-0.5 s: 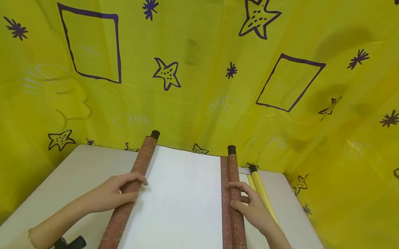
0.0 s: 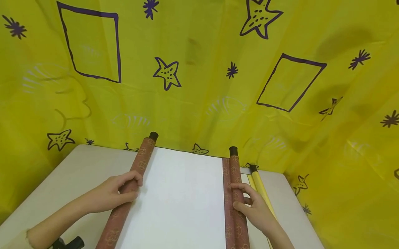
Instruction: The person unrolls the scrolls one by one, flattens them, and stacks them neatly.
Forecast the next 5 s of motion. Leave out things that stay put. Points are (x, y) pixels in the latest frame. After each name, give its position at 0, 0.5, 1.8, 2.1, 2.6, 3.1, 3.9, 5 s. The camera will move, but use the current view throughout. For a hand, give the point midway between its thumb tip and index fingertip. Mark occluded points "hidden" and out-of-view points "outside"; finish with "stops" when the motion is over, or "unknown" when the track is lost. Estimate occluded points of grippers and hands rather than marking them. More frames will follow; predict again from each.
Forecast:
red-brown scroll with white paper: (181, 199) (179, 200) (176, 203) (175, 204) (174, 204) (172, 204) (172, 206) (171, 209)
left hand: (142, 191) (138, 192) (129, 191) (127, 191) (123, 191) (118, 191) (114, 189) (109, 192)
right hand: (235, 195) (236, 196) (238, 197) (240, 198) (240, 199) (241, 200) (244, 201) (245, 204)

